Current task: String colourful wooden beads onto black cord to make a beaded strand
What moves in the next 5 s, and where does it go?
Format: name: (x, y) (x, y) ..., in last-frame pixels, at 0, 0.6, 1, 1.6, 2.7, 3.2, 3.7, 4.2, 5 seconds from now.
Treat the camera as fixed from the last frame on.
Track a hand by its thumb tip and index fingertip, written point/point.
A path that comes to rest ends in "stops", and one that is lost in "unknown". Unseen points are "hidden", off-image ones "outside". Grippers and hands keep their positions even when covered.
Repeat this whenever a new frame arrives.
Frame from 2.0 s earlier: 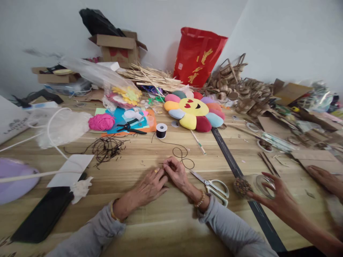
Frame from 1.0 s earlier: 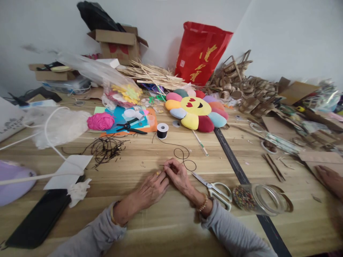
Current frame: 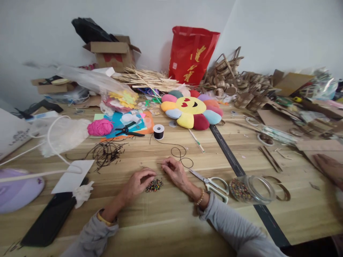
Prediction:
left hand: (154, 176)/(157, 178) (144, 191)/(150, 181) (146, 188)/(150, 183) (156, 175)/(155, 178) (144, 159)/(145, 166) (152, 166)/(150, 173) (155, 169)/(153, 175) (153, 168)/(153, 174) (158, 179)/(159, 183)
right hand: (163, 167)/(162, 166) (164, 165)/(163, 166) (163, 166)/(163, 168) (168, 160)/(168, 162) (167, 165)/(165, 165) (158, 171)/(155, 165) (160, 170)/(159, 172) (160, 169)/(159, 172) (163, 166)/(162, 169)

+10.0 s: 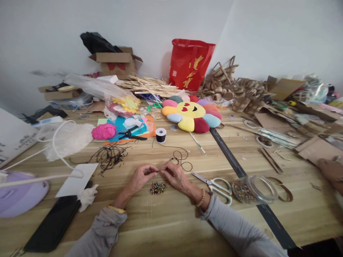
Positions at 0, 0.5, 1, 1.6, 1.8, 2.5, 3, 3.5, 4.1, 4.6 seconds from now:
small wooden bead: (158, 171) (158, 172) (159, 175) (160, 179) (160, 179) hidden hidden hidden hidden hidden
left hand: (158, 174)/(157, 173) (158, 174)/(157, 173) (158, 176)/(157, 175) (159, 180)/(158, 180) (160, 181)/(158, 182) (158, 175)/(157, 178) (162, 177)/(161, 176) (165, 181)/(165, 182) (161, 178)/(161, 181) (159, 176)/(157, 175)
right hand: (162, 171)/(163, 174) (163, 172)/(164, 175) (162, 175)/(163, 178) (161, 178)/(162, 182) (161, 179)/(162, 182) (167, 177)/(163, 170) (167, 171)/(166, 173) (168, 169)/(168, 172) (166, 170)/(165, 173) (165, 174)/(163, 176)

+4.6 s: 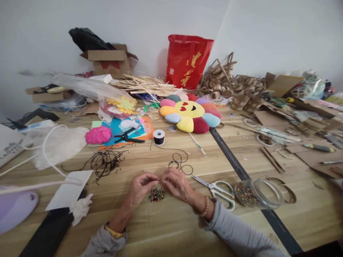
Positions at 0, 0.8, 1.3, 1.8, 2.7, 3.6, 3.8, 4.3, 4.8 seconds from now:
left hand: (158, 182)/(156, 180) (157, 182)/(156, 181) (158, 183)/(157, 181) (159, 184)/(157, 183) (158, 181)/(155, 183) (165, 189)/(162, 193) (166, 192)/(166, 195) (164, 190)/(164, 195) (156, 179)/(156, 178)
right hand: (164, 181)/(163, 183) (164, 181)/(163, 183) (163, 181)/(163, 184) (161, 184)/(161, 185) (161, 188)/(159, 179) (166, 177)/(166, 180) (166, 177)/(167, 180) (166, 177)/(166, 180) (163, 182)/(163, 185)

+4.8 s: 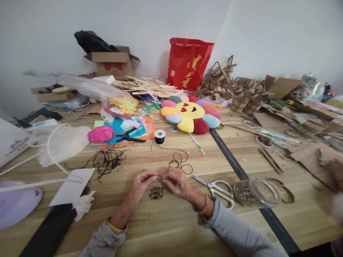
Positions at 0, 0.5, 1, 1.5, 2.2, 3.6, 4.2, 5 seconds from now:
left hand: (157, 178)/(157, 177) (158, 178)/(157, 176) (158, 178)/(158, 177) (158, 178)/(158, 177) (160, 181)/(158, 182) (158, 181)/(158, 183) (163, 195)/(167, 195) (159, 185)/(162, 187)
right hand: (164, 180)/(164, 183) (164, 180)/(165, 183) (165, 180)/(165, 183) (165, 179)/(165, 183) (162, 182)/(163, 182) (163, 180)/(163, 183) (166, 176)/(167, 179) (168, 173)/(165, 176)

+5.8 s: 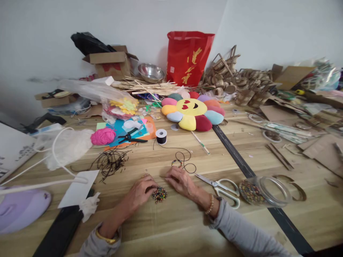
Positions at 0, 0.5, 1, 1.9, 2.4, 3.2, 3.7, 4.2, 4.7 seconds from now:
left hand: (155, 188)/(159, 190) (155, 186)/(157, 188) (155, 184)/(154, 181) (154, 187)/(154, 185) (156, 188)/(154, 186) (158, 187)/(154, 189) (157, 186)/(153, 188) (157, 184)/(154, 186) (160, 189)/(163, 191)
right hand: (166, 179)/(166, 182) (165, 179)/(165, 182) (163, 182)/(162, 185) (160, 186)/(161, 188) (159, 187)/(160, 189) (158, 189)/(158, 189) (159, 190)/(157, 184) (159, 184)/(158, 187) (162, 180)/(162, 184)

